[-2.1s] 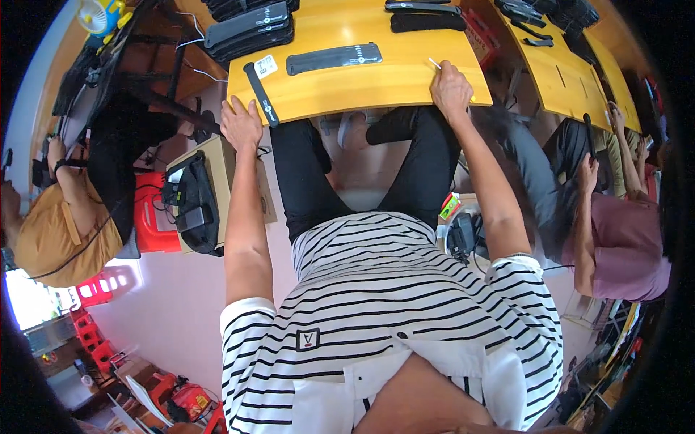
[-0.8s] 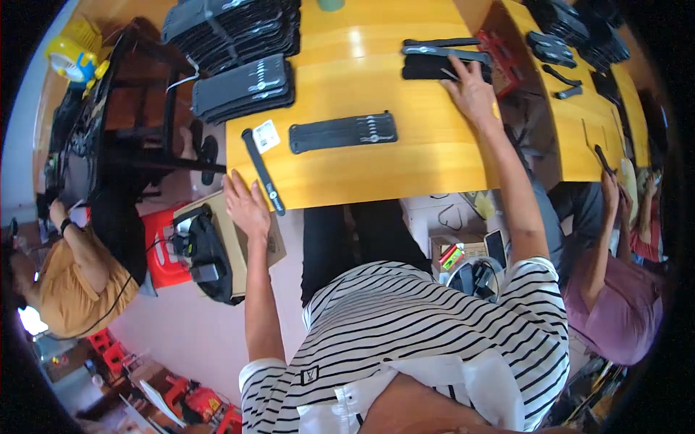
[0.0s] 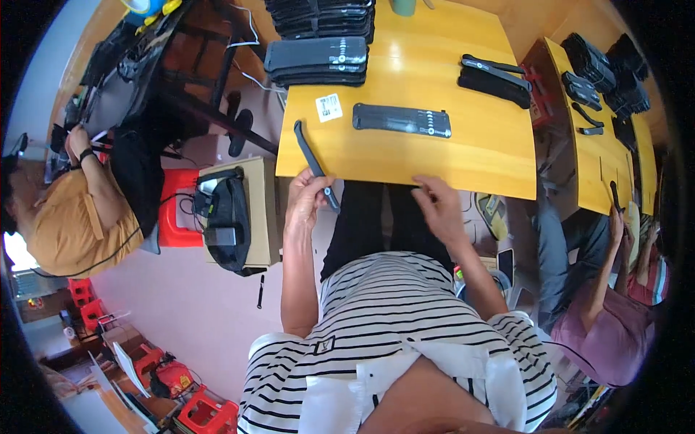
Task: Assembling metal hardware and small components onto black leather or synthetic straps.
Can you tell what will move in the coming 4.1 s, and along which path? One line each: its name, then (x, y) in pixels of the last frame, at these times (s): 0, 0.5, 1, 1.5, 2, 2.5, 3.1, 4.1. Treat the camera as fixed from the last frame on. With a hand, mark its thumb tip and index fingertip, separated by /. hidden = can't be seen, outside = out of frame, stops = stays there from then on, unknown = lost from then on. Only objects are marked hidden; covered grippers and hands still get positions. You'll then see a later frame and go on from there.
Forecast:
black strap stack with white logo: (314, 164) (320, 160) (298, 151) (294, 151) (294, 165) (307, 183) (304, 149) (339, 158)
yellow-handled metal pick tool: (455, 165) (375, 184) hidden hidden hidden hidden (383, 170) (377, 192)
left hand: (331, 178)/(328, 175) (345, 164)/(343, 160) (329, 156)/(337, 154) (341, 159)/(338, 152) (351, 157)/(345, 147) (362, 158)/(357, 151) (362, 157)/(359, 150) (366, 191)/(369, 196)
right hand: (417, 192)/(418, 180) (365, 196)/(364, 192) (382, 176)/(367, 164) (377, 186)/(362, 161) (379, 183)/(368, 157) (383, 175)/(377, 154) (389, 170)/(380, 158) (384, 190)/(368, 179)

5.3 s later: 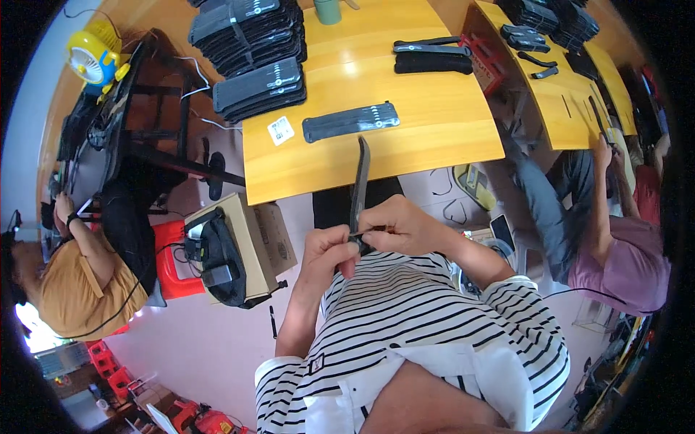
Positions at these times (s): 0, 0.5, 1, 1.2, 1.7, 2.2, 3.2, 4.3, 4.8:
black strap stack with white logo: (359, 190) (377, 189) (405, 183) (329, 187) (217, 195) (270, 168) (271, 159) stops
black strap with white logo: hidden hidden hidden (397, 217) (531, 154) (494, 139) (348, 183) (354, 138) (353, 133)
yellow-handled metal pick tool: (372, 230) (383, 222) (399, 216) (410, 221) (539, 165) (525, 158) (420, 193) (412, 124) (407, 119)
left hand: (351, 244)/(353, 255) (366, 224)/(367, 245) (379, 212)/(383, 237) (381, 213)/(382, 240) (214, 244)/(225, 254) (275, 192)/(300, 197) (351, 181)/(354, 178) (309, 144)/(311, 140) (308, 137)/(308, 138)
right hand: (366, 236)/(376, 238) (376, 230)/(381, 231) (386, 228)/(400, 225) (417, 188)/(420, 200) (548, 138)/(550, 156) (513, 140)/(510, 142) (408, 184)/(400, 182) (402, 128)/(403, 132) (400, 121)/(404, 124)

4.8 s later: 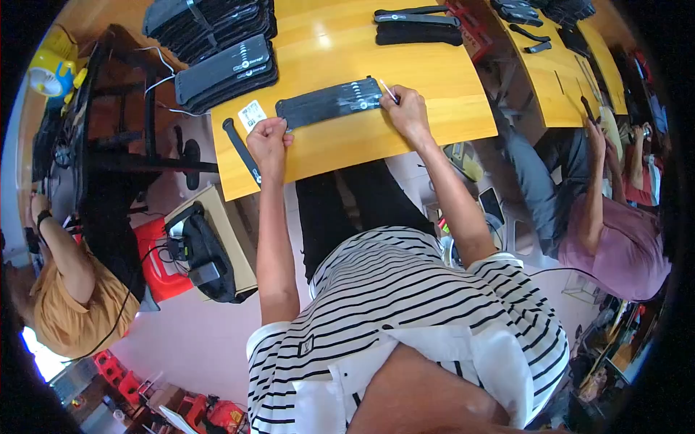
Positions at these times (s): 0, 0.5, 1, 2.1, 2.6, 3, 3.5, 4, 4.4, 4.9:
yellow-handled metal pick tool: (391, 94) (390, 98) (390, 99) (390, 98) (387, 97) (385, 96) (391, 96) (365, 72) stops
left hand: (283, 121)/(283, 121) (282, 122)/(280, 122) (280, 122)/(278, 122) (282, 121)/(279, 122) (282, 121)/(279, 123) (281, 121)/(279, 123) (271, 123)/(271, 123) (337, 99)/(308, 76) (339, 103)/(310, 81) (322, 116)/(290, 89)
right hand: (383, 97)/(388, 100) (383, 99)/(388, 102) (381, 100)/(385, 103) (383, 99)/(387, 102) (383, 99)/(387, 102) (381, 100)/(387, 101) (384, 96)/(387, 95) (339, 70)/(346, 63) (335, 74)/(343, 67) (342, 73)/(348, 68)

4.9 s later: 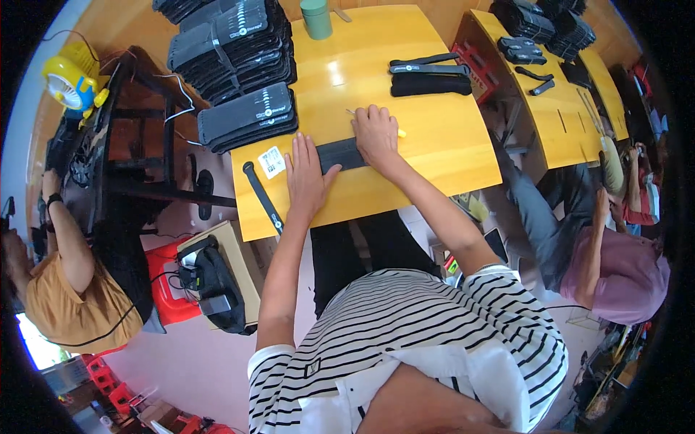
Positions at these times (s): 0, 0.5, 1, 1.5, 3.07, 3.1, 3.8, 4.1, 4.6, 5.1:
black strap stack with white logo: (264, 200) (264, 200) (263, 220) (303, 224) (266, 243) (267, 243) (272, 254) (272, 268) (277, 237) (285, 258)
yellow-handled metal pick tool: (380, 124) (427, 143) (423, 162) (368, 254) hidden hidden hidden hidden (349, 235) (351, 248)
left hand: (337, 164)/(308, 136) (291, 176)/(275, 165) (272, 217)/(267, 210) (324, 225)/(323, 217) (316, 215)/(310, 207) (317, 214)/(311, 206) (325, 215)/(314, 208) (325, 221)/(317, 215) (332, 233)/(329, 223) (339, 251)/(338, 258)
right hand: (357, 123)/(363, 118) (427, 152)/(425, 141) (426, 169)/(423, 162) (346, 241)/(346, 231) (358, 236)/(334, 213) (357, 235)/(335, 212) (352, 230)/(336, 207) (352, 230)/(339, 211) (369, 239)/(346, 234) (359, 248)/(340, 240)

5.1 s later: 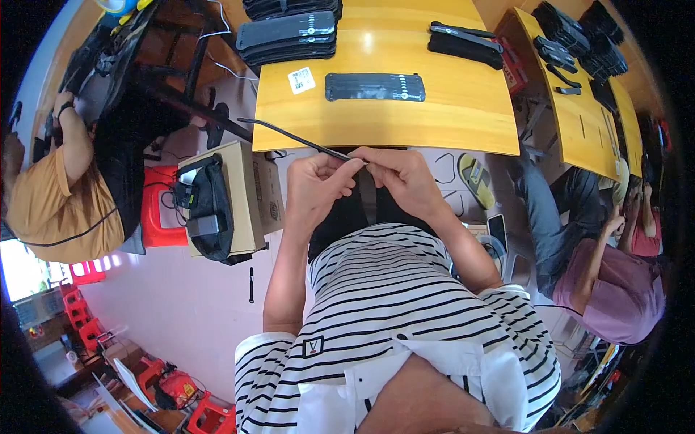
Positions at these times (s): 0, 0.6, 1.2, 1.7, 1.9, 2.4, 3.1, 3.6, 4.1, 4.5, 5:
black strap stack with white logo: (301, 140) (322, 132) (381, 169) (409, 181) (403, 186) (393, 163) (233, 131) (274, 117) stops
black strap with white logo: hidden hidden hidden hidden hidden (437, 155) (490, 147) (470, 158) (388, 153) (373, 146) (383, 137)
yellow-handled metal pick tool: (368, 163) (364, 177) (400, 211) (421, 191) (415, 189) (463, 176) (524, 164) (507, 163) (444, 186) (455, 162) (459, 144)
left hand: (355, 161)/(351, 173) (346, 178)/(347, 193) (370, 215)/(364, 232) (400, 204)/(396, 225) (405, 195)/(395, 217) (385, 171)/(370, 199) (241, 166)/(254, 170) (292, 135)/(316, 154) (389, 154)/(407, 173) (378, 142)/(382, 139) (333, 131)/(337, 126)
right hand: (376, 166)/(358, 151) (373, 182)/(354, 172) (377, 226)/(392, 212) (414, 200)/(422, 209) (410, 191)/(417, 203) (474, 146)/(479, 165) (532, 136)/(532, 149) (504, 164)/(507, 176) (459, 185)/(447, 174) (439, 173)/(433, 148) (439, 139)/(437, 143)

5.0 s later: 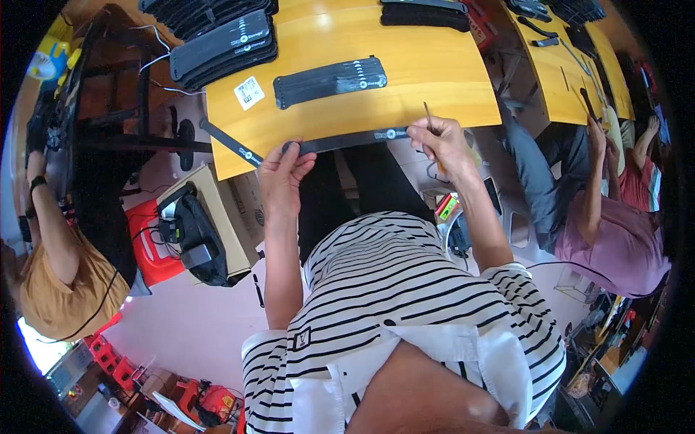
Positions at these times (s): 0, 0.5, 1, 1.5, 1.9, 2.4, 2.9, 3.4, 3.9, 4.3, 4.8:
black strap with white logo: (346, 140) (332, 100) (333, 98) (331, 98) (333, 98) (333, 97) (333, 98) (333, 97) stops
yellow-handled metal pick tool: (432, 130) (404, 86) (398, 83) (397, 82) (397, 83) (396, 84) (393, 85) (394, 82) (404, 62) (372, 53) (375, 55)
left hand: (293, 144)/(297, 137) (281, 106)/(281, 106) (281, 102)/(280, 104) (281, 102)/(279, 105) (282, 102)/(280, 105) (283, 102)/(279, 105) (282, 102)/(279, 106) (283, 101)/(278, 105) (273, 89)/(269, 86) (347, 83)/(317, 56) (334, 91)/(301, 63)
right hand: (409, 129)/(408, 132) (384, 90)/(388, 96) (383, 86)/(390, 93) (382, 87)/(391, 94) (385, 86)/(393, 94) (384, 85)/(393, 93) (383, 86)/(391, 91) (384, 84)/(393, 87) (396, 64)/(398, 67) (345, 50)/(354, 43) (345, 51)/(355, 44)

